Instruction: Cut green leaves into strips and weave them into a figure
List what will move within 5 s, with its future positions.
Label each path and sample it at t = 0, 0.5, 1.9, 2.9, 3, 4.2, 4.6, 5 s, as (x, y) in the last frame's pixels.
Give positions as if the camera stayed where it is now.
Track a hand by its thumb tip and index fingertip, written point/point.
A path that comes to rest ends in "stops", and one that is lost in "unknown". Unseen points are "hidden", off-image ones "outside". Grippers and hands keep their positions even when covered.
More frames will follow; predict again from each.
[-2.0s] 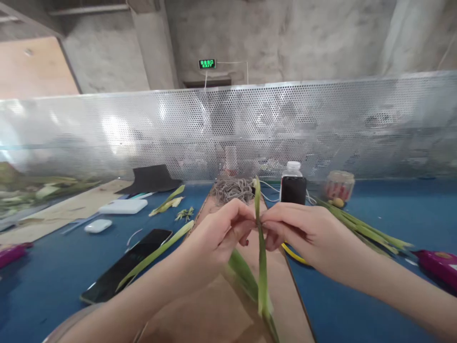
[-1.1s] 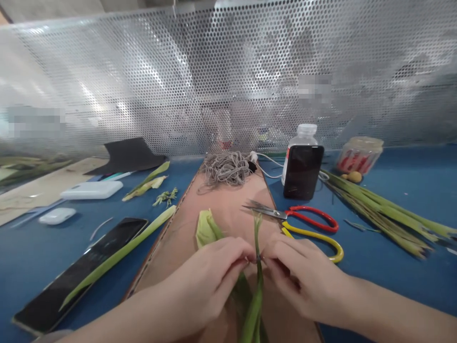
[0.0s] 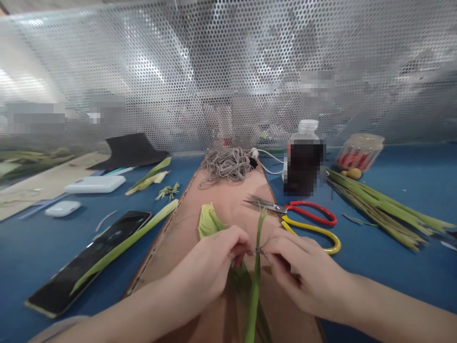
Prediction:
bunch of green leaf strips: (254, 295) (257, 292) (259, 287) (265, 302) (261, 305) (265, 310) (255, 315) (257, 323)
short grey string: (258, 251) (258, 244) (249, 246) (243, 239) (243, 240) (259, 244) (260, 250) (261, 251)
left hand: (234, 253)/(247, 261) (252, 247)/(257, 250) (250, 224)/(253, 231) (237, 215)/(246, 217) (237, 215)/(246, 218) (260, 242)/(259, 251) (259, 249)/(260, 261) (259, 253)/(261, 263)
right hand: (273, 255)/(269, 267) (272, 248)/(267, 258) (254, 292)/(265, 319) (253, 263)/(257, 296) (253, 266)/(255, 300) (262, 253)/(268, 284) (268, 251)/(260, 253) (275, 257)/(268, 265)

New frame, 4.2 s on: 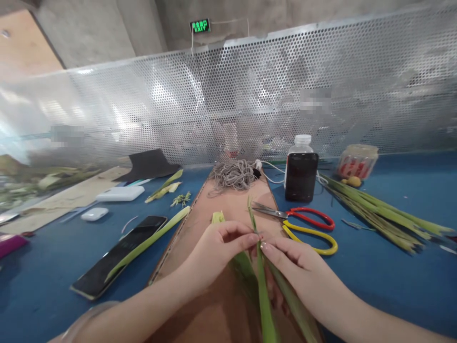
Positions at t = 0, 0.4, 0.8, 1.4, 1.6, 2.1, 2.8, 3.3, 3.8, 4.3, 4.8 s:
bunch of green leaf strips: (264, 291) (256, 298) (258, 304) (279, 309) (277, 310) (266, 301) (271, 294) (273, 292) (275, 304) (271, 297) (271, 309)
short grey string: (258, 239) (260, 245) (261, 246) (264, 251) (264, 252) (259, 234) (261, 246) (256, 238) (256, 254) (253, 249) (250, 273)
left hand: (260, 237)/(259, 245) (259, 243)/(260, 254) (259, 246)/(261, 256) (258, 255)/(262, 261) (258, 256)/(264, 261) (255, 237)/(258, 239) (265, 240)/(266, 250) (253, 226)/(265, 241) (255, 252)/(260, 256) (254, 248)/(258, 250) (247, 275)/(254, 264)
right hand: (261, 246)/(267, 272) (267, 246)/(261, 250) (273, 250)/(267, 259) (273, 254)/(280, 273) (275, 257)/(281, 274) (257, 260)/(250, 275) (260, 270)/(259, 306) (259, 266)/(261, 301) (258, 284)/(256, 314) (258, 278)/(255, 309) (260, 306)/(263, 334)

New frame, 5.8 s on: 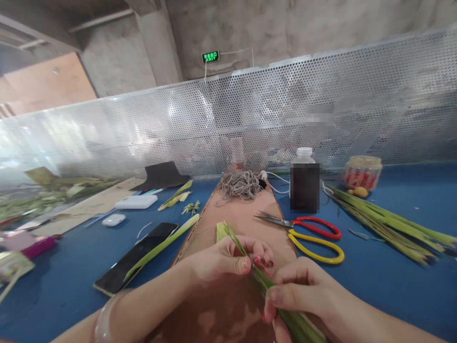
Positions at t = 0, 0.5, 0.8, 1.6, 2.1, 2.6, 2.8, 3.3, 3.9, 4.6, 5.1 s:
bunch of green leaf strips: (278, 299) (275, 289) (275, 290) (280, 298) (285, 303) (287, 300) (284, 299) (279, 294) (280, 296) (281, 299) (284, 302)
short grey string: (252, 265) (266, 246) (268, 248) (271, 256) (274, 261) (273, 251) (272, 248) (267, 244) (267, 250) (270, 256) (273, 254)
left hand: (253, 265)/(257, 264) (264, 248)/(261, 252) (266, 248)/(263, 254) (268, 257)/(268, 264) (268, 263)/(271, 272) (270, 254)/(267, 260) (268, 250)/(268, 251) (261, 241)/(262, 246) (263, 246)/(265, 243) (266, 249)/(267, 249) (269, 260)/(272, 251)
right hand: (267, 293)/(270, 317) (265, 253)/(262, 274) (277, 245)/(270, 245) (281, 257)/(284, 268) (285, 261)/(289, 275) (284, 250)/(283, 260) (282, 249)/(276, 258) (279, 247)/(272, 252) (265, 258)/(263, 246) (267, 252)/(268, 261) (275, 248)/(277, 261)

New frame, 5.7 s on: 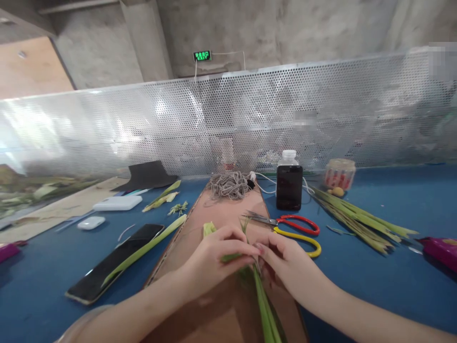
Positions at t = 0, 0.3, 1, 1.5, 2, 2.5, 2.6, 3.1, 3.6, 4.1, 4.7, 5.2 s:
bunch of green leaf strips: (262, 297) (263, 300) (213, 286) (221, 298) (215, 307) (211, 302) (208, 293) (209, 289) (217, 292) (214, 285) (214, 281) (210, 285)
short grey string: (256, 259) (255, 260) (245, 252) (250, 259) (250, 260) (250, 258) (246, 253) (245, 249) (247, 254) stops
left hand: (251, 257)/(260, 253) (248, 257)/(256, 258) (249, 242)/(245, 244) (254, 253)/(247, 246) (255, 257)/(249, 246) (252, 256)/(249, 249) (249, 252)/(247, 245) (247, 247)/(245, 241) (247, 249)/(248, 243) (250, 252)/(247, 252) (248, 249)/(246, 254) (248, 247)/(243, 252)
right hand: (253, 244)/(259, 258) (252, 243)/(260, 262) (255, 253)/(252, 262) (264, 257)/(255, 264) (258, 253)/(259, 265) (251, 248)/(251, 254) (250, 244)/(249, 252) (249, 243)/(243, 246) (254, 242)/(248, 248) (251, 247)/(247, 252) (256, 243)/(244, 232) (253, 249)/(247, 258)

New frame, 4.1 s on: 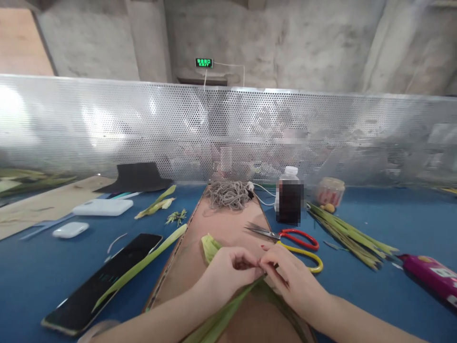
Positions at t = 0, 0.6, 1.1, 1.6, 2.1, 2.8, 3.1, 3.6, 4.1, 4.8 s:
bunch of green leaf strips: (232, 305) (232, 301) (229, 305) (227, 308) (227, 308) (232, 315) (218, 317) (238, 316) (243, 318) (240, 315)
short grey string: (264, 272) (262, 269) (261, 271) (259, 278) (259, 275) (256, 279) (257, 276) (258, 281) (259, 282) (261, 277)
left hand: (268, 270)/(262, 269) (264, 266)/(261, 271) (265, 265)/(258, 268) (262, 272)/(256, 273) (261, 270)/(254, 271) (259, 275)/(255, 274) (259, 273)/(254, 273) (260, 273)/(256, 273) stops
right hand: (267, 264)/(263, 269) (271, 260)/(259, 248) (270, 266)/(262, 275) (271, 269)/(269, 278) (270, 273)/(268, 284) (265, 276)/(262, 287) (265, 281)/(259, 290) (281, 253)/(274, 253) (269, 271)/(265, 279) (268, 265)/(263, 272)

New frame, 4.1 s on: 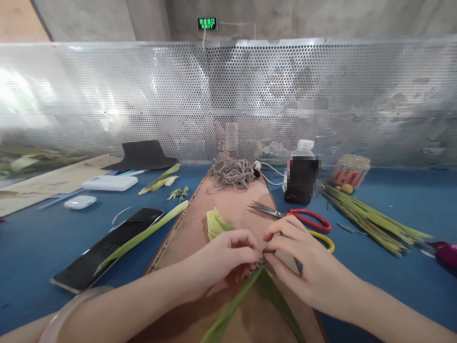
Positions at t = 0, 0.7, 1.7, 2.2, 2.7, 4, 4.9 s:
bunch of green leaf strips: (238, 299) (234, 296) (229, 297) (230, 297) (244, 304) (258, 296) (258, 311)
short grey string: (258, 264) (261, 258) (263, 257) (264, 259) (268, 262) (263, 255) (264, 271)
left hand: (262, 256)/(259, 257) (264, 257)/(258, 258) (265, 252)/(260, 255) (266, 253)/(260, 256) (269, 258)/(266, 270) (263, 242)/(253, 244) (272, 265)/(263, 267)
right hand: (272, 253)/(267, 260) (271, 246)/(264, 253) (273, 248)/(269, 253) (274, 250)/(271, 256) (274, 251)/(271, 256) (277, 266)/(268, 269) (276, 270)/(268, 281)

